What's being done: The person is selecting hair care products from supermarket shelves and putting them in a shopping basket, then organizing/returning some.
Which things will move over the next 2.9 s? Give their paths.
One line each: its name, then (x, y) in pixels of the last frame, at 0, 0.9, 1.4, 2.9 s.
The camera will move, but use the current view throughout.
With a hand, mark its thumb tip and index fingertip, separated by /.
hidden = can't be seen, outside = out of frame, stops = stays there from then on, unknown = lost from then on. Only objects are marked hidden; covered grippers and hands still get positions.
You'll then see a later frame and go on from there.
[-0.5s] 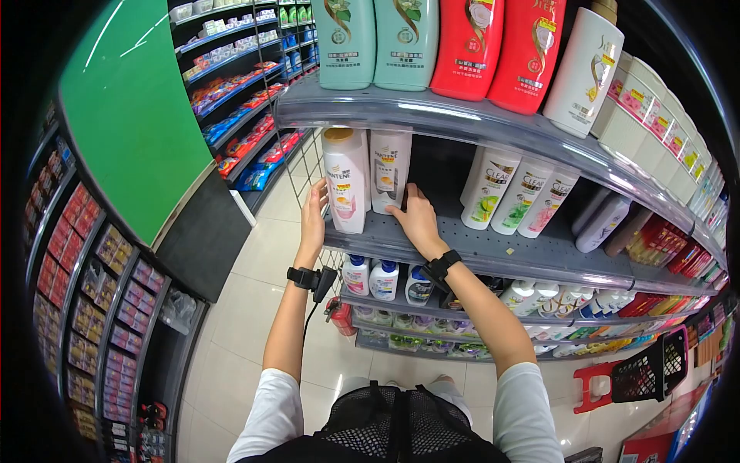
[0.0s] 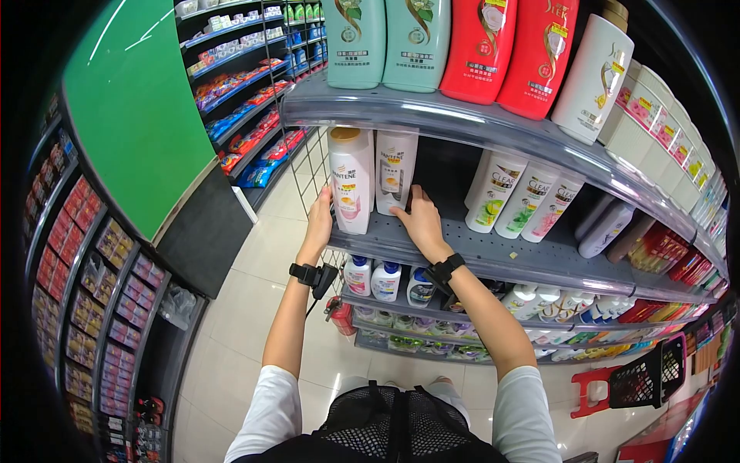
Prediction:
left hand: (320, 185)/(337, 179) (318, 182)/(332, 173) (355, 195)/(339, 175) (365, 290)/(364, 283)
right hand: (393, 205)/(412, 194) (394, 206)/(411, 194) (388, 206)/(411, 191) (391, 196)/(418, 175)

